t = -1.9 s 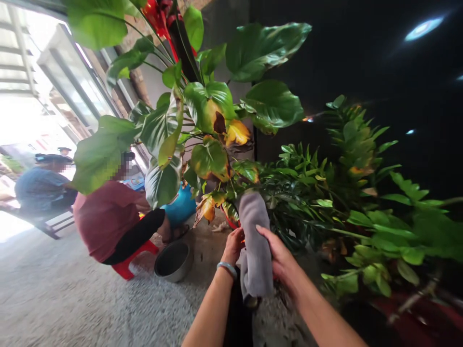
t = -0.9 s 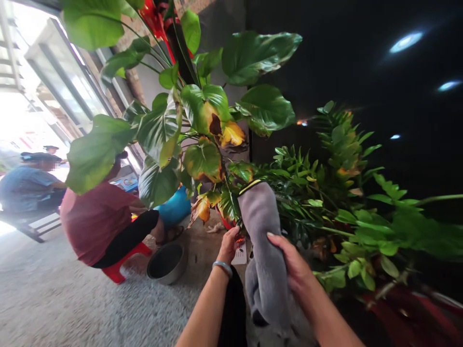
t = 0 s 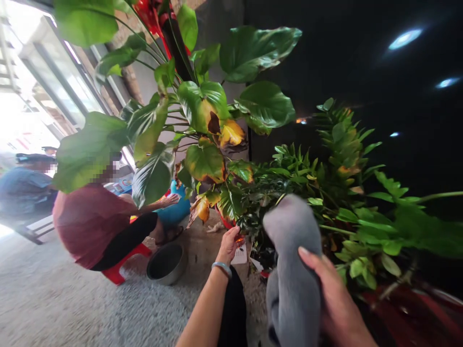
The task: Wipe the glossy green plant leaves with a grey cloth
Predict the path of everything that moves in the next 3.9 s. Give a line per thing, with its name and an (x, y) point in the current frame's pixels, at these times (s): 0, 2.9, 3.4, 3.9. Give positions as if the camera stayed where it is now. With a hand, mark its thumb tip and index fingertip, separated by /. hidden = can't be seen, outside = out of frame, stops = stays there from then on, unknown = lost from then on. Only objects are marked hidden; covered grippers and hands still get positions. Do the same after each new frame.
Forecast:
grey cloth: (294, 272) (253, 260) (253, 257) (259, 264)
right hand: (293, 247)/(292, 249) (246, 236)/(245, 242) (249, 236)/(248, 241) (253, 244)/(256, 244)

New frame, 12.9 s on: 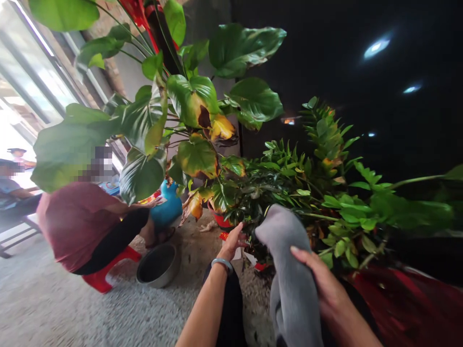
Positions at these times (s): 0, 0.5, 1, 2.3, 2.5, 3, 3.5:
grey cloth: (291, 272) (301, 281) hidden (300, 229) (277, 293) (276, 277) (274, 267)
left hand: (244, 222)/(249, 226) (249, 238)/(248, 238) (255, 232)/(254, 237) (251, 237)/(249, 239) stops

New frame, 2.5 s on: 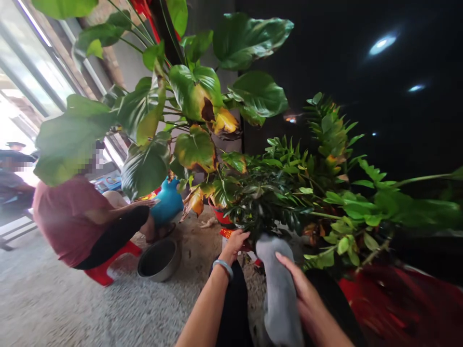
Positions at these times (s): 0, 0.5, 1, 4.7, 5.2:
grey cloth: (279, 289) (277, 273) (276, 263) (238, 245) (238, 246)
right hand: (274, 251)/(273, 257) (276, 242)/(277, 248) (274, 242)/(272, 244) (231, 224)/(235, 229) (232, 225)/(235, 228)

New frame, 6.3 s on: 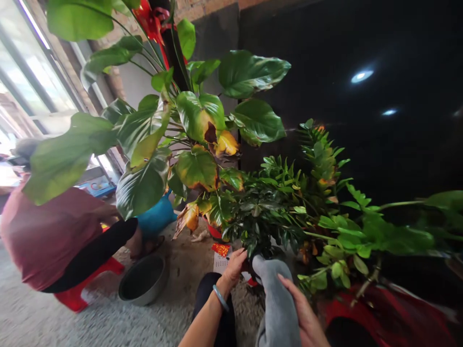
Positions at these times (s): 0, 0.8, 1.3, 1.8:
grey cloth: (277, 303) (293, 270) (299, 263) (297, 264)
left hand: (252, 247)/(251, 256) (257, 253)/(252, 258) stops
right hand: (277, 269)/(277, 278) (291, 248)/(289, 253) (295, 246)/(294, 247) (296, 245)/(294, 246)

